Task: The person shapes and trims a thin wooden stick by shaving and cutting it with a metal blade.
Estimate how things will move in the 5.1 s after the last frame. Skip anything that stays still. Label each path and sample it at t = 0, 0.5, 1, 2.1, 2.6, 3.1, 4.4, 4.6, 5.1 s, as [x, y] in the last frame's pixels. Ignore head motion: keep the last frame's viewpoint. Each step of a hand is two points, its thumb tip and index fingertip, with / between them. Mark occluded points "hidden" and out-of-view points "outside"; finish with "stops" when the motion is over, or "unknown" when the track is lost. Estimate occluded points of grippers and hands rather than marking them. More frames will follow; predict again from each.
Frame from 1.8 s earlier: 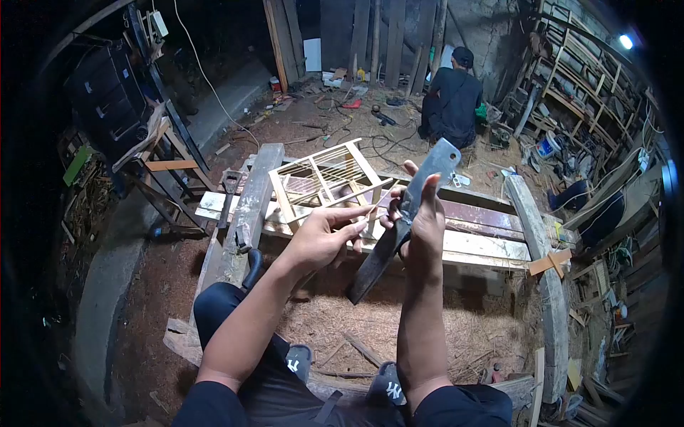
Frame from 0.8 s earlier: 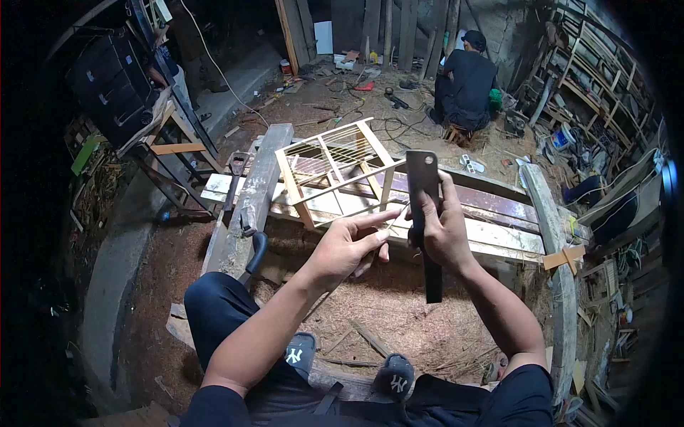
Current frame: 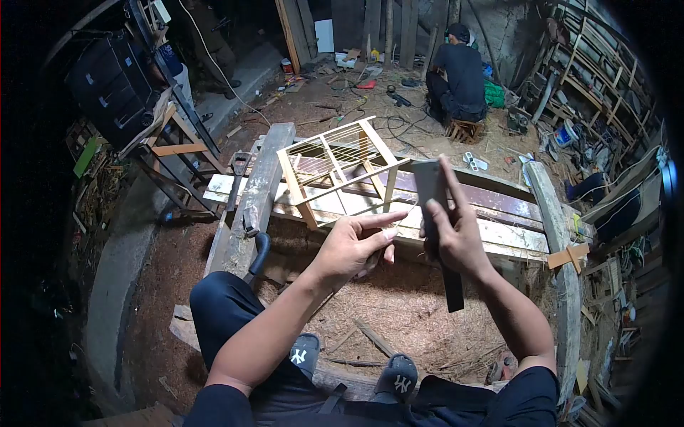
long dark metal blade: [440, 235] [443, 235] [438, 239] [445, 246] [453, 244] [452, 246] [456, 251] [453, 256] [450, 259]
thin wooden stick: [361, 263] [369, 258] [375, 252] [382, 247] [385, 250] [384, 247] [383, 250] stops
left hand: [392, 234]/[402, 214] [393, 234]/[403, 232] [395, 235]/[403, 234] [395, 240]/[397, 243] [395, 250]/[396, 251] [395, 244]/[395, 242] [394, 244]/[395, 242] [391, 243]/[392, 241] [395, 249]/[393, 249]
right hand: [424, 212]/[433, 167] [425, 216]/[432, 163] [421, 228]/[423, 170] [432, 238]/[440, 172] [440, 231]/[446, 170] [438, 231]/[443, 172] [445, 244]/[444, 185] [439, 237]/[445, 179] [441, 245]/[438, 186]

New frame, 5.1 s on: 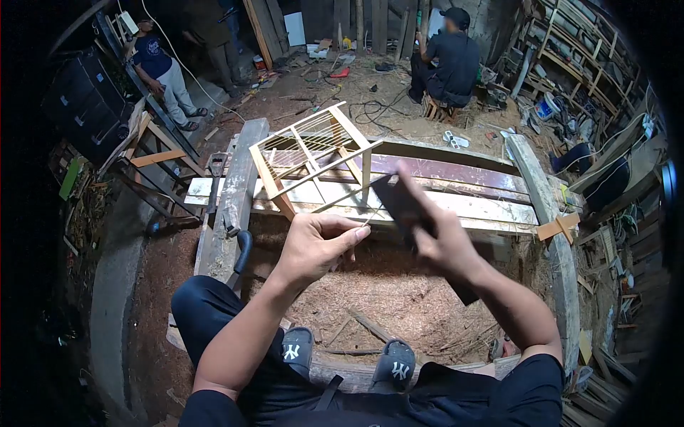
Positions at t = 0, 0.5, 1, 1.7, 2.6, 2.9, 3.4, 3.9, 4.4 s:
long dark metal blade: [425, 237] [417, 249] [425, 264] [419, 262] [420, 252] [418, 255] [412, 264] [437, 240] [430, 244]
thin wooden stick: [356, 237] [355, 255] [358, 285] [340, 298] [342, 293] [339, 296] [337, 304] [352, 293] [352, 294]
left hand: [365, 231]/[364, 232] [371, 236]/[374, 227] [380, 264]/[382, 248] [375, 266]/[382, 242] [371, 273]/[383, 241] [371, 273]/[384, 244] [369, 274]/[383, 249] [375, 278]/[388, 253] [374, 274]/[390, 253]
right hand: [415, 224]/[403, 161] [408, 240]/[385, 178] [409, 248]/[403, 197] [406, 247]/[402, 196] [405, 239]/[405, 187] [404, 237]/[404, 188] [396, 252]/[392, 201] [426, 214]/[430, 171] [417, 226]/[420, 176]

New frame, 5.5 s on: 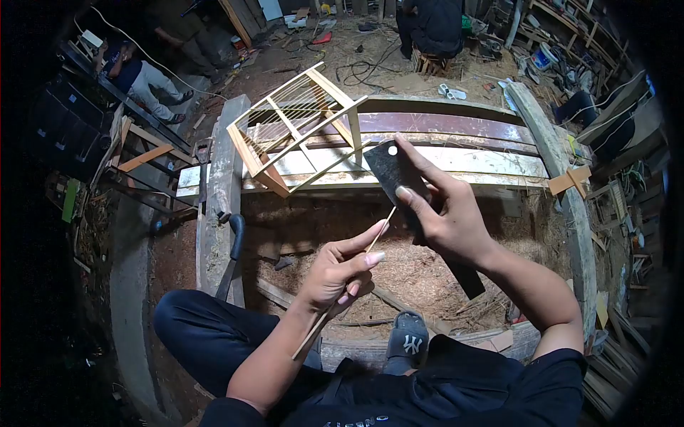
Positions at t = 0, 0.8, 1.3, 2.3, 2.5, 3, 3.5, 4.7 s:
long dark metal blade: [424, 218] [422, 221] [417, 233] stops
left hand: [379, 255]/[384, 224] [375, 253]/[382, 224] [374, 249]/[380, 222] [369, 252]/[378, 228] [371, 250]/[378, 226] [374, 250]/[380, 228] [371, 248]/[382, 230] [365, 247]/[378, 229]
right hand: [401, 193]/[398, 132] [402, 202]/[395, 143] [396, 217]/[383, 157] [405, 209]/[398, 151] [402, 216]/[391, 160] [397, 212]/[389, 155] [397, 206]/[389, 152] [403, 204]/[397, 148]

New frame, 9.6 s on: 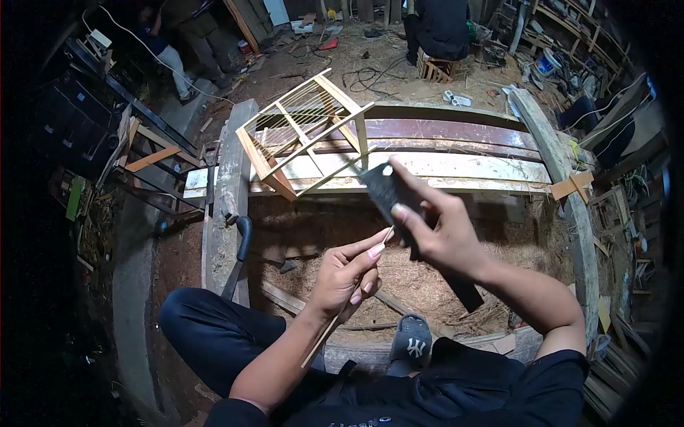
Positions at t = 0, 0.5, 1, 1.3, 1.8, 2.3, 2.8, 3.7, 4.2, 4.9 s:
long dark metal blade: [422, 236] [426, 231] [426, 228] [423, 228] [425, 228] [423, 233] [420, 238] [426, 229] [426, 227] [413, 248]

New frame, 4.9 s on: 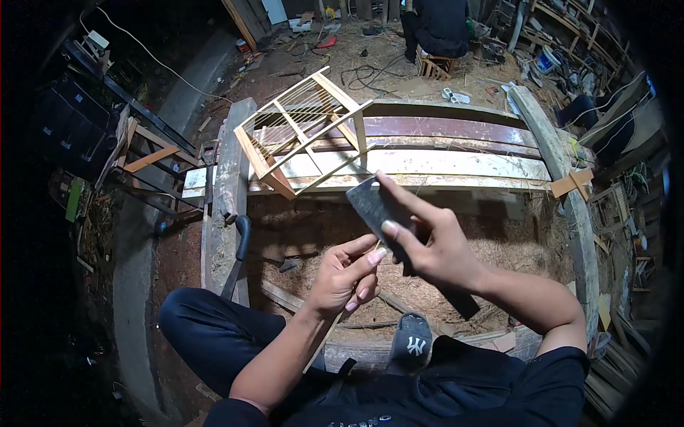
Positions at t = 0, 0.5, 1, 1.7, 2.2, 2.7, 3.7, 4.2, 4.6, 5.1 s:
long dark metal blade: [413, 247] [422, 232] [427, 224] [417, 243] [424, 231] [419, 232] [441, 218] [438, 221] [392, 211] [345, 229]
thin wooden stick: [347, 301] [346, 294] [347, 294] [342, 300] [341, 298] [343, 297] [354, 274] [352, 250] [346, 254] [336, 285]
left hand: [377, 252]/[388, 228] [377, 257]/[389, 224] [379, 262]/[392, 224] [379, 262]/[387, 227] [380, 266]/[389, 227] [383, 262]/[392, 225] [373, 238]/[386, 210] [362, 218]/[374, 189] [352, 224]/[360, 188] [341, 220]/[357, 197]
right hand: [395, 220]/[389, 165] [401, 209]/[395, 152] [407, 202]/[402, 144] [398, 225]/[387, 168] [405, 209]/[398, 156] [398, 208]/[395, 152] [432, 163]/[421, 175] [436, 168]/[427, 171] [379, 207]/[359, 162] [358, 251]/[330, 212]

